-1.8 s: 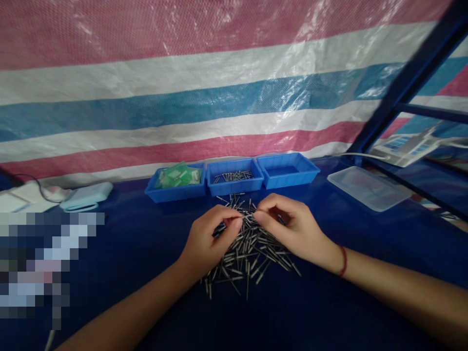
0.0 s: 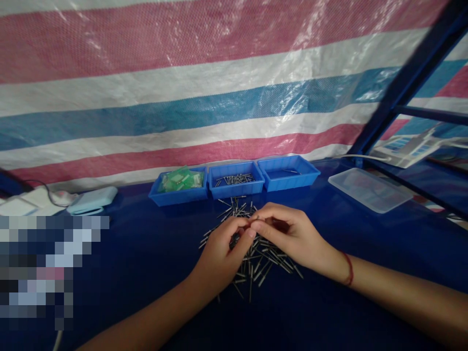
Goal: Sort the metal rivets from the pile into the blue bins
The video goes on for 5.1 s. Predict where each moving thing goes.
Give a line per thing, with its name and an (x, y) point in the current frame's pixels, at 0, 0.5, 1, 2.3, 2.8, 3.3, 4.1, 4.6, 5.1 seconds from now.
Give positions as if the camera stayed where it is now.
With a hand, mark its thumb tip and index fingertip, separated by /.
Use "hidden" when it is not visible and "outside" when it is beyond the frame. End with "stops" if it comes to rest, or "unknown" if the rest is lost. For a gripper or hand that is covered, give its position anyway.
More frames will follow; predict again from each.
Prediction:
metal rivet: (249, 223) (248, 222) (243, 222) (274, 180) hidden hidden hidden hidden hidden
metal rivet: hidden hidden hidden hidden hidden (244, 218) (247, 225) (246, 221) (255, 218)
left hand: (253, 231)/(257, 230) (249, 228)/(249, 225) (246, 228)/(244, 222) (219, 210)/(219, 209) (217, 213)/(219, 217) (239, 222)/(243, 214) (243, 223)/(245, 219) (241, 221)/(244, 218) (246, 227)/(247, 225)
right hand: (255, 225)/(250, 225) (255, 226)/(248, 223) (255, 225)/(248, 222) (281, 182)/(277, 181) (272, 196)/(266, 195) (252, 228)/(243, 225) (251, 229)/(243, 230) (252, 227)/(247, 228) (261, 222)/(255, 220)

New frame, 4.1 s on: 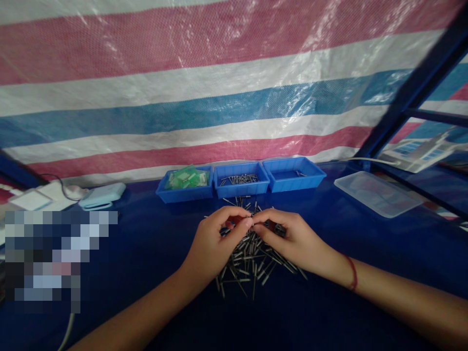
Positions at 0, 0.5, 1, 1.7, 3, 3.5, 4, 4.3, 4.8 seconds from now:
metal rivet: (252, 223) (251, 220) (260, 216) (295, 170) hidden hidden hidden hidden hidden
metal rivet: hidden hidden hidden hidden (252, 226) (254, 227) (254, 224) (246, 223) (252, 212)
left hand: (248, 221)/(251, 218) (246, 220)/(249, 217) (250, 225)/(252, 223) (228, 208)/(231, 207) (257, 232)/(257, 238) (259, 236)/(257, 238) (252, 230)/(252, 228) (250, 226)/(250, 222) (249, 224)/(248, 209)
right hand: (256, 227)/(248, 228) (257, 225)/(252, 226) (267, 221)/(261, 219) (295, 172)/(295, 169) (258, 232)/(254, 230) (260, 230)/(257, 230) (263, 227)/(257, 228) (259, 228)/(254, 228) (265, 213)/(259, 218)

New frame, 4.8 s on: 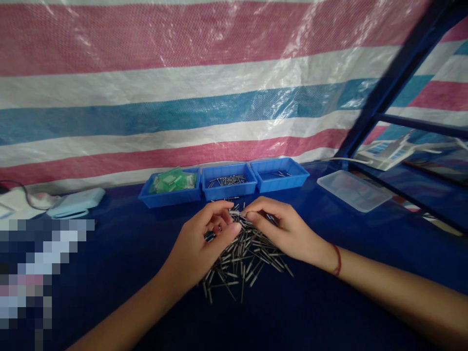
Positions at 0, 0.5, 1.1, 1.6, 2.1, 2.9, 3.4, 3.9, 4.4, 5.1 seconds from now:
metal rivet: (238, 214) (278, 175) hidden hidden hidden hidden hidden hidden hidden hidden
metal rivet: hidden hidden hidden hidden hidden (242, 226) (236, 227) (231, 229) (280, 172) hidden
left hand: (236, 226)/(235, 211) (222, 220)/(229, 219) (217, 223)/(216, 226) (216, 223)/(221, 224) (219, 225)/(219, 229) (245, 233)/(248, 234) (241, 231)/(240, 231) (241, 231)/(234, 222) (221, 220)/(223, 216) (223, 224)/(225, 226)
right hand: (252, 214)/(246, 219) (277, 180)/(275, 175) (258, 209)/(253, 206) (255, 216)/(250, 214) (253, 220)/(249, 219) (249, 229)/(245, 230) (251, 227)/(245, 227) (249, 226)/(244, 232) (282, 173)/(279, 171) (252, 219)/(245, 216)

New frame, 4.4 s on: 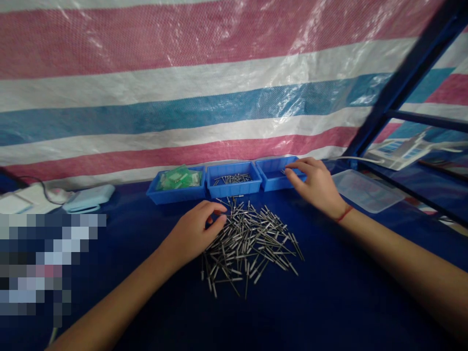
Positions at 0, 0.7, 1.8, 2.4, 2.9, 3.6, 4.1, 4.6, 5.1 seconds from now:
metal rivet: hidden hidden (245, 227) (249, 221) (255, 199) hidden hidden hidden hidden
metal rivet: hidden hidden hidden hidden hidden hidden (231, 210) (254, 228) (244, 227)
left hand: (225, 218)/(227, 213) (228, 221)/(229, 223) (242, 225)/(245, 224) (241, 224)/(244, 222) (238, 223)/(239, 206) (218, 214)/(222, 210) (231, 215)/(234, 217) (251, 234)/(255, 232) (245, 232)/(247, 227)
right hand: (287, 171)/(285, 169) (257, 217)/(249, 214) (248, 234)/(242, 238) (252, 226)/(246, 225) (268, 201)/(264, 203) (275, 194)/(276, 198) (261, 211)/(257, 210) (259, 229)/(255, 230) (259, 228)/(255, 228)

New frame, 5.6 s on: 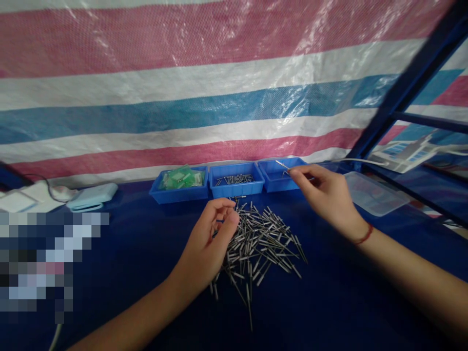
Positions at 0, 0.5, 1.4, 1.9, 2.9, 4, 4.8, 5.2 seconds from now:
metal rivet: hidden hidden (249, 223) (255, 229) (280, 174) hidden hidden hidden
left hand: (236, 213)/(236, 209) (223, 214)/(227, 213) (248, 224)/(250, 229) (256, 235)/(256, 237) (243, 224)/(243, 223) (226, 215)/(227, 221) (252, 236)/(253, 240) (247, 231)/(251, 230)
right hand: (290, 176)/(286, 179) (286, 184)/(283, 181) (257, 228)/(250, 224) (262, 232)/(256, 231) (291, 174)/(288, 170) (264, 217)/(257, 216) (259, 233)/(254, 232) (261, 231)/(258, 233)

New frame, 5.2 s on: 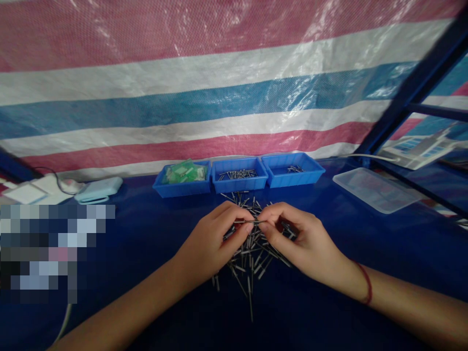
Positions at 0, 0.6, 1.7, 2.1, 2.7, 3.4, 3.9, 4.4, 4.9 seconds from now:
metal rivet: (250, 221) (264, 184) hidden hidden hidden hidden hidden hidden hidden
metal rivet: hidden hidden hidden hidden (255, 219) (246, 219) (240, 222) hidden hidden
left hand: (249, 225)/(254, 224) (243, 219)/(245, 202) (209, 230)/(210, 230) (226, 215)/(232, 213) (253, 224)/(257, 224) (249, 224)/(249, 221) (252, 224)/(246, 217) (238, 216)/(239, 209) (241, 276)/(254, 281)
right hand: (263, 226)/(261, 227) (280, 187)/(279, 196) (279, 191)/(276, 196) (264, 215)/(262, 221) (258, 222)/(257, 222) (259, 222)/(257, 223) (255, 224)/(251, 231) (292, 169)/(287, 181) (278, 189)/(272, 198)

